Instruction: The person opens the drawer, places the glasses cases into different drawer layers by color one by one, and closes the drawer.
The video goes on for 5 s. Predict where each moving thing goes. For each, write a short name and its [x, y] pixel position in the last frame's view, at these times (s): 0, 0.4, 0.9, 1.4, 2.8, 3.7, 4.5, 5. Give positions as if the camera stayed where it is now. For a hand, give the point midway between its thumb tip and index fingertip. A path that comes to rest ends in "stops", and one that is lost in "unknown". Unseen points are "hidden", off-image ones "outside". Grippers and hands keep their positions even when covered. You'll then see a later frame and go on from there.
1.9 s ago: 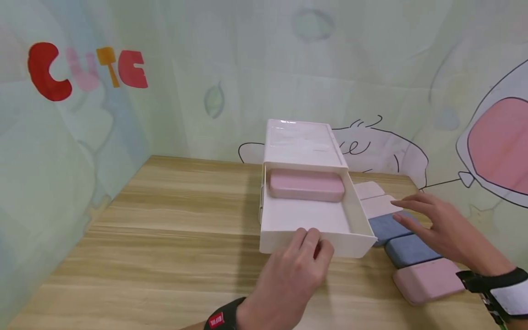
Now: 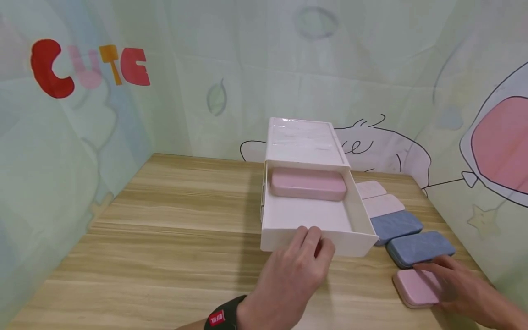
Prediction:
pink glasses case: [428, 287] [428, 287] [426, 281] [424, 271] [419, 227] [407, 201] [378, 185] [358, 180]
right hand: [410, 285] [414, 287] [410, 281] [407, 272] [405, 229] [392, 203] [367, 191] [349, 187]

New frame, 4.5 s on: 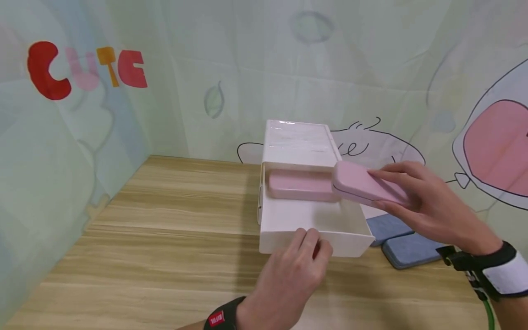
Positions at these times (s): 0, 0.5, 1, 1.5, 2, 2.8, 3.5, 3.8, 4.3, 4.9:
pink glasses case: [372, 186] [353, 181] [333, 182] [311, 193] [303, 204] [304, 210] stops
right hand: [363, 191] [345, 188] [325, 189] [304, 199] [296, 211] [294, 216] [302, 194] [327, 157] stops

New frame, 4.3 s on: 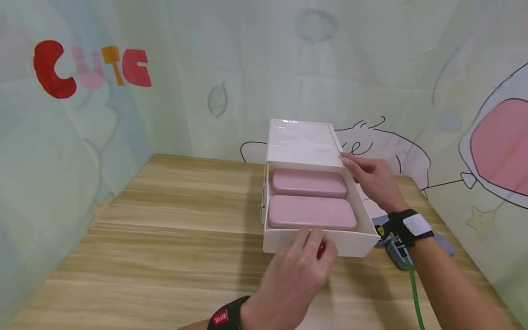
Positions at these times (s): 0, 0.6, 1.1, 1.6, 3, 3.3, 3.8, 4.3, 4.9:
white drawer with red knob: [315, 227] [313, 225] [316, 219] [316, 213] [313, 197] [312, 194] [311, 190] [310, 185] [309, 180]
left hand: [311, 247] [308, 242] [311, 235] [310, 228] [306, 210] [306, 207] [305, 203] [301, 196] [301, 191]

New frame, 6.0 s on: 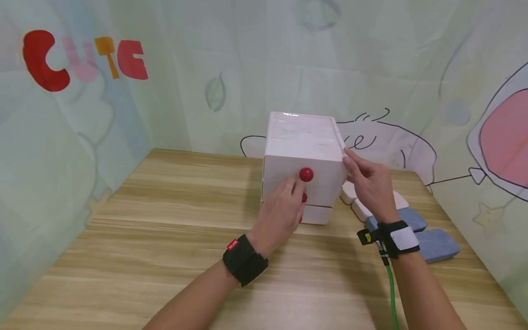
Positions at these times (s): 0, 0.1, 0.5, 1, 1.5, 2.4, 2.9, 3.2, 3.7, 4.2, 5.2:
white drawer with red knob: [307, 195] [307, 195] [305, 195] [306, 195] [305, 195] [304, 200] [302, 201] [303, 201] [301, 201] [300, 203] [300, 206]
blue glasses case: [431, 246] [431, 246] [431, 246] [431, 246] [431, 246] [431, 246] [431, 246] [431, 246] [431, 246] [431, 246] [416, 250]
left hand: [292, 194] [293, 197] [293, 201] [291, 198] [292, 199] [293, 200] [291, 206] [293, 208] [292, 211] [293, 214] [293, 220]
right hand: [333, 154] [334, 154] [333, 156] [333, 155] [333, 156] [333, 157] [333, 157] [337, 161] [358, 187] [384, 209] [401, 239]

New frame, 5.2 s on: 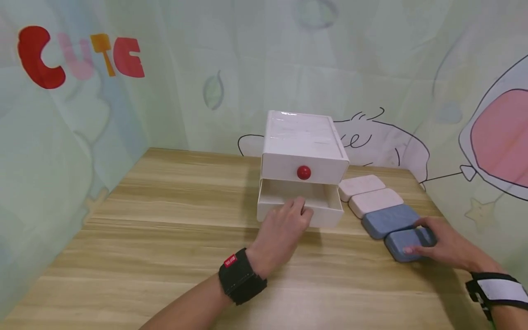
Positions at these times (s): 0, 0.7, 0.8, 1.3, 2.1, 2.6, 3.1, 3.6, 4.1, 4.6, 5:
white drawer with red knob: [299, 203] [300, 208] [300, 209] [301, 213] [303, 216] [302, 219] [303, 219] stops
blue glasses case: [412, 244] [414, 247] [414, 248] [419, 246] [410, 225] [396, 210] [374, 199] [343, 196] [312, 198] [301, 205] [301, 207]
left hand: [292, 217] [292, 225] [293, 227] [294, 234] [295, 245] [297, 249] stops
right hand: [396, 235] [401, 246] [401, 247] [404, 246] [397, 223] [383, 211] [362, 201] [333, 199] [304, 201] [292, 207] [290, 208]

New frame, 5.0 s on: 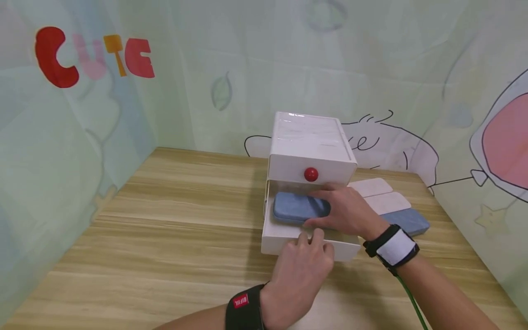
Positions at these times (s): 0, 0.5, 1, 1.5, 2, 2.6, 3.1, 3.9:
blue glasses case: [309, 208] [308, 209] [308, 205] [307, 196] stops
right hand: [296, 209] [299, 211] [302, 212] [302, 204] [302, 201] [349, 193] [371, 212] [385, 228]

